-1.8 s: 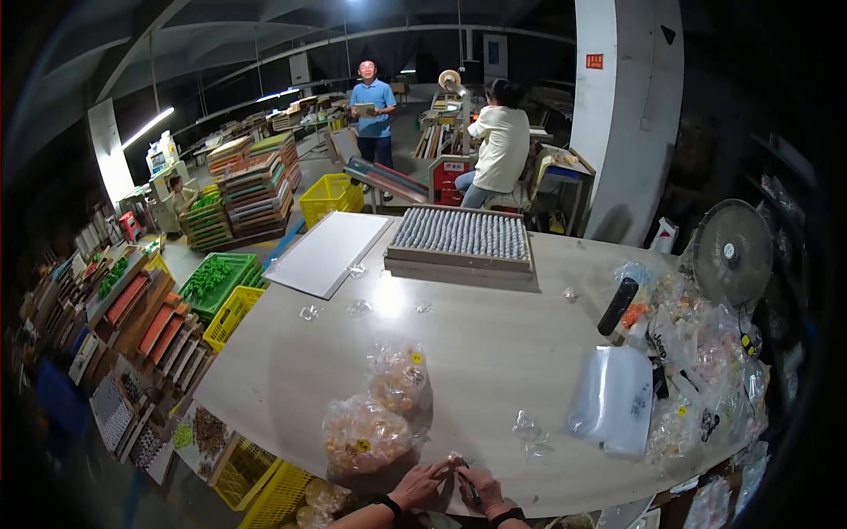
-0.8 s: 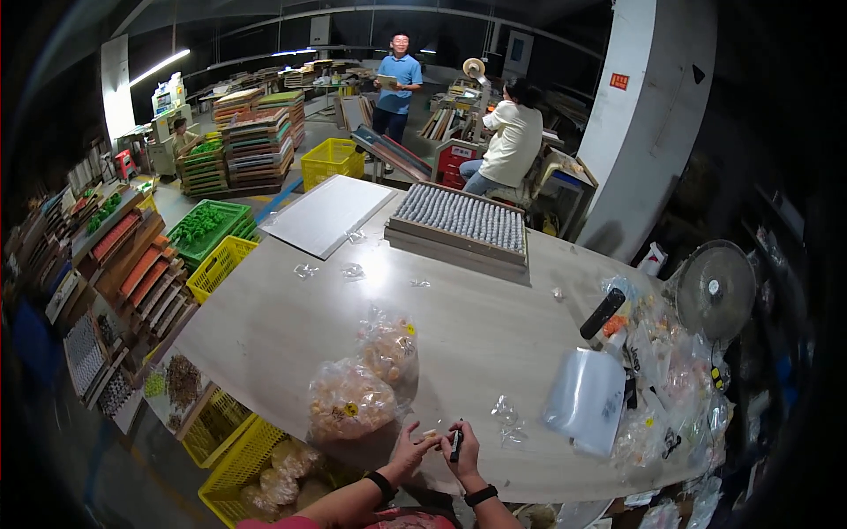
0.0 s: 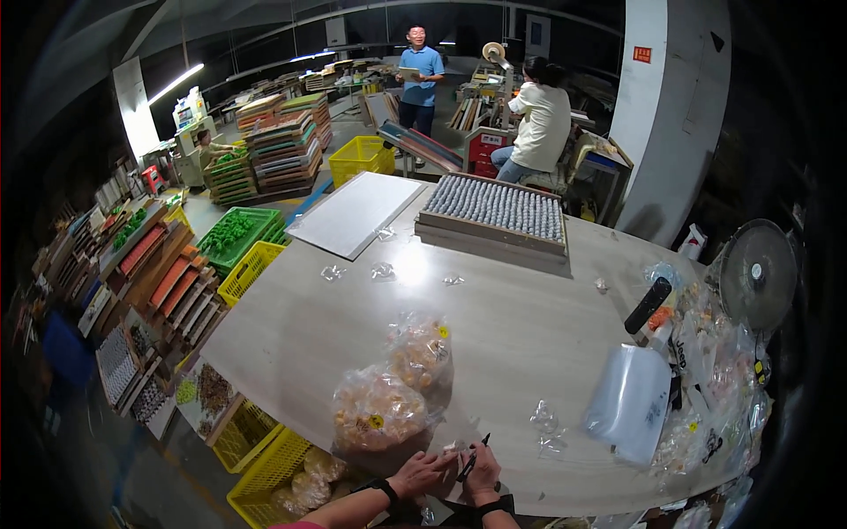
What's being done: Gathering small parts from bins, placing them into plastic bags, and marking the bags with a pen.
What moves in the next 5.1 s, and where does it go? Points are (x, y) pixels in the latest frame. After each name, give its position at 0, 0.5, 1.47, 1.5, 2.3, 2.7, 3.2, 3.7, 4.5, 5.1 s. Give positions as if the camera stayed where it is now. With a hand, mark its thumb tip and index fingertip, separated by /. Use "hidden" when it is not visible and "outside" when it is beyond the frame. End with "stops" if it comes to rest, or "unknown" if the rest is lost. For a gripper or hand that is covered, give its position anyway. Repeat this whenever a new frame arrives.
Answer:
black marker pen: (471, 462) (475, 452) (483, 462) (482, 462) (494, 452) (519, 455) (487, 467) (455, 472) (425, 483) outside
small clear bag with one part: (454, 451) (440, 440) (447, 447) (446, 447) (448, 446) (449, 454) (442, 461) stops
left hand: (440, 474)/(451, 461) (436, 474)/(452, 457) (439, 478)/(450, 464) (438, 478)/(449, 464) (436, 479)/(451, 464) (428, 481)/(446, 461) (412, 474)/(419, 454) (416, 483)/(420, 474) (391, 503)/(398, 505) outside
right hand: (464, 455)/(473, 448) (473, 445)/(479, 440) (461, 453)/(467, 453) (460, 454)/(466, 453) (470, 449)/(475, 451) (496, 447)/(501, 449) (464, 456)/(457, 461) (420, 468)/(423, 470) (401, 484)/(396, 476) outside

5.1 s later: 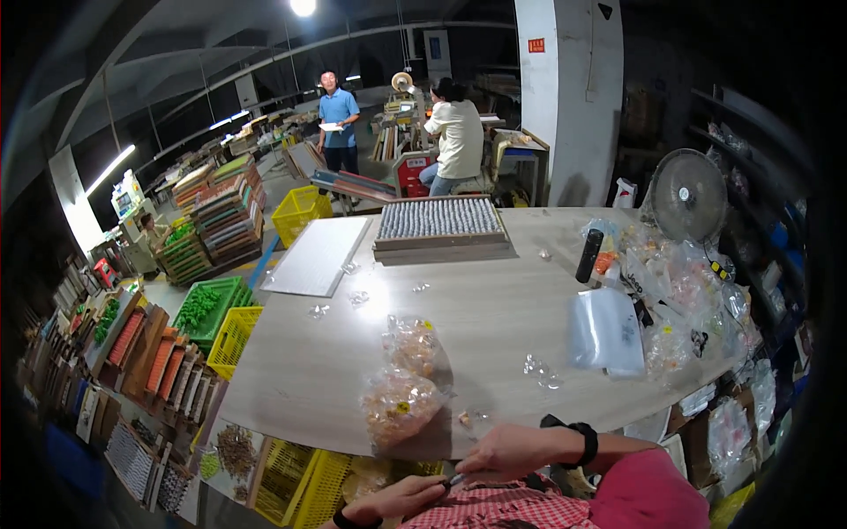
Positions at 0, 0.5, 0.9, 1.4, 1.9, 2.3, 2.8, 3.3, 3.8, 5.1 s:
black marker pen: (459, 477) (450, 461) (448, 464) (453, 467) (449, 462) (452, 466) (452, 478) (452, 466) stops
left hand: (446, 487)/(449, 490) (442, 471)/(429, 464) (440, 476)/(435, 478) (441, 475)/(430, 473) (437, 469)/(439, 472) (446, 476)/(445, 468) (447, 487)/(444, 482) (448, 478)/(440, 473) (443, 480)/(434, 470) (444, 472)/(434, 466)
right hand: (472, 481)/(467, 472) (463, 468)/(452, 456) (471, 469)/(458, 460) (478, 473)/(458, 457) (477, 466)/(456, 453) (472, 476)/(457, 461) (471, 483)/(453, 469) (471, 473)/(456, 460) (468, 471)/(448, 457) (468, 469)/(446, 455)

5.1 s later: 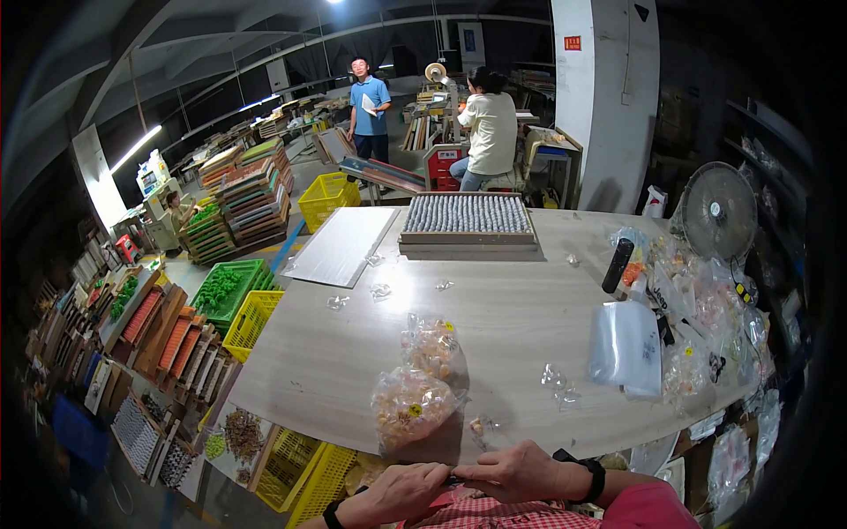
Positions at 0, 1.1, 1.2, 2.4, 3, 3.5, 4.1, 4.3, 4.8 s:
black marker pen: (454, 479) (550, 464) (569, 457) (707, 325) hidden hidden (690, 330) stops
small clear bag with one part: (482, 427) (482, 427) (482, 427) (482, 427) (482, 427) (476, 429) (498, 421) (500, 409) (507, 397)
left hand: (448, 487)/(438, 479) (533, 471)/(536, 452) (537, 467)/(541, 448) (527, 429)/(523, 411) (532, 430)/(529, 410) (476, 438)/(477, 430) (492, 425)/(498, 416) (496, 414)/(493, 402) (489, 401)/(484, 403)
right hand: (472, 488)/(452, 471) (581, 478)/(580, 455) (597, 470)/(596, 449) (710, 331)/(710, 322) (722, 356)/(720, 345) (721, 436)/(717, 408) (716, 327)/(716, 323) (705, 309)/(706, 304) (661, 283)/(662, 273)

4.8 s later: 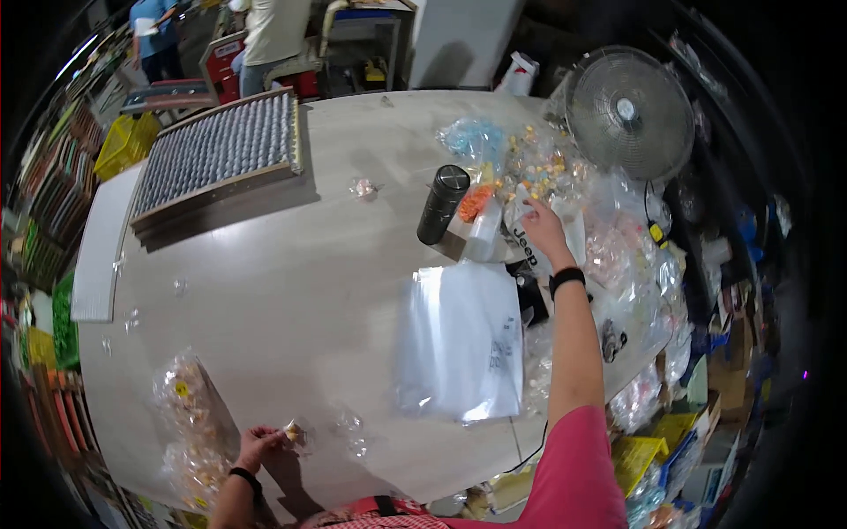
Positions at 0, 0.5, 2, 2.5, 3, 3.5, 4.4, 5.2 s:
frosted Jeep zip bag: (532, 238) (537, 211) hidden (258, 515) (278, 484) (262, 491) (277, 479) (269, 484)
large bag of orange parts: (199, 473) (199, 473) (182, 462) (158, 449) stops
left hand: (279, 436)/(276, 436) (271, 436)/(269, 437) (230, 460)/(214, 444) (204, 481)/(188, 460) (239, 493)/(236, 488) (243, 500)/(242, 494) (221, 489)/(218, 482) (263, 509)/(261, 504)
right hand: (524, 218)/(527, 200) (533, 227)/(534, 222) (628, 468)/(629, 445) outside (304, 479)/(298, 476) (265, 490)/(257, 480) (335, 478)/(335, 472) (325, 422)/(311, 397)

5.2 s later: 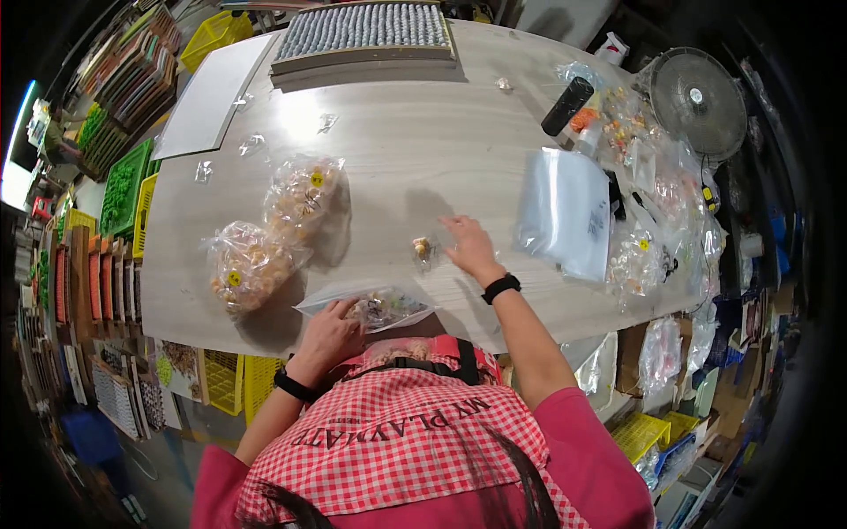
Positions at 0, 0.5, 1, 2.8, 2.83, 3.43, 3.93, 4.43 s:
small clear bag with one part: (423, 250) (406, 247) (356, 293) hidden hidden hidden hidden hidden
frosted Jeep zip bag: (371, 308) (377, 304) (367, 311) (387, 282) (388, 280) (455, 228) (621, 134) (620, 130)
left hand: (362, 328)/(359, 325) (349, 323)/(347, 305) (346, 323)/(347, 272) (334, 288)/(334, 283) (319, 289)/(319, 283) (466, 152)/(468, 153) (410, 253)/(409, 256) (360, 297)/(361, 296)
right hand: (448, 249)/(444, 221) (404, 266)/(398, 241) (367, 318)/(359, 311) (452, 278)/(453, 262) (455, 281)/(456, 264) (483, 249)/(480, 244) (630, 164)/(635, 159) (595, 188)/(599, 174)

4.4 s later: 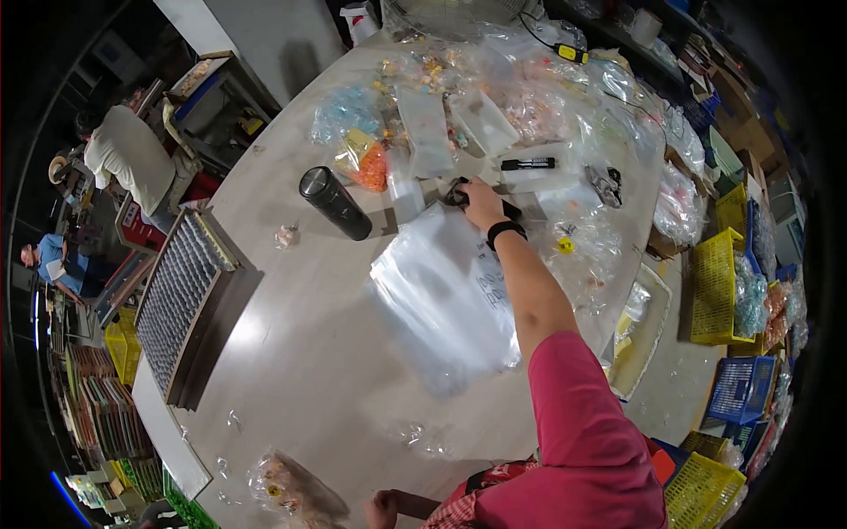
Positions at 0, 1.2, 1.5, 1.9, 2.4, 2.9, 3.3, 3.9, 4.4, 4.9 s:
thin black cable: (458, 193) (559, 325) (583, 424) outside (615, 519) hidden hidden hidden hidden hidden
left hand: (392, 495)/(393, 490) (411, 490)/(411, 485) (422, 505)/(420, 496) outside outside outside outside outside outside outside
right hand: (470, 207)/(459, 189) (472, 195)/(469, 182) (517, 328)/(509, 305) (604, 523)/(609, 511) unknown

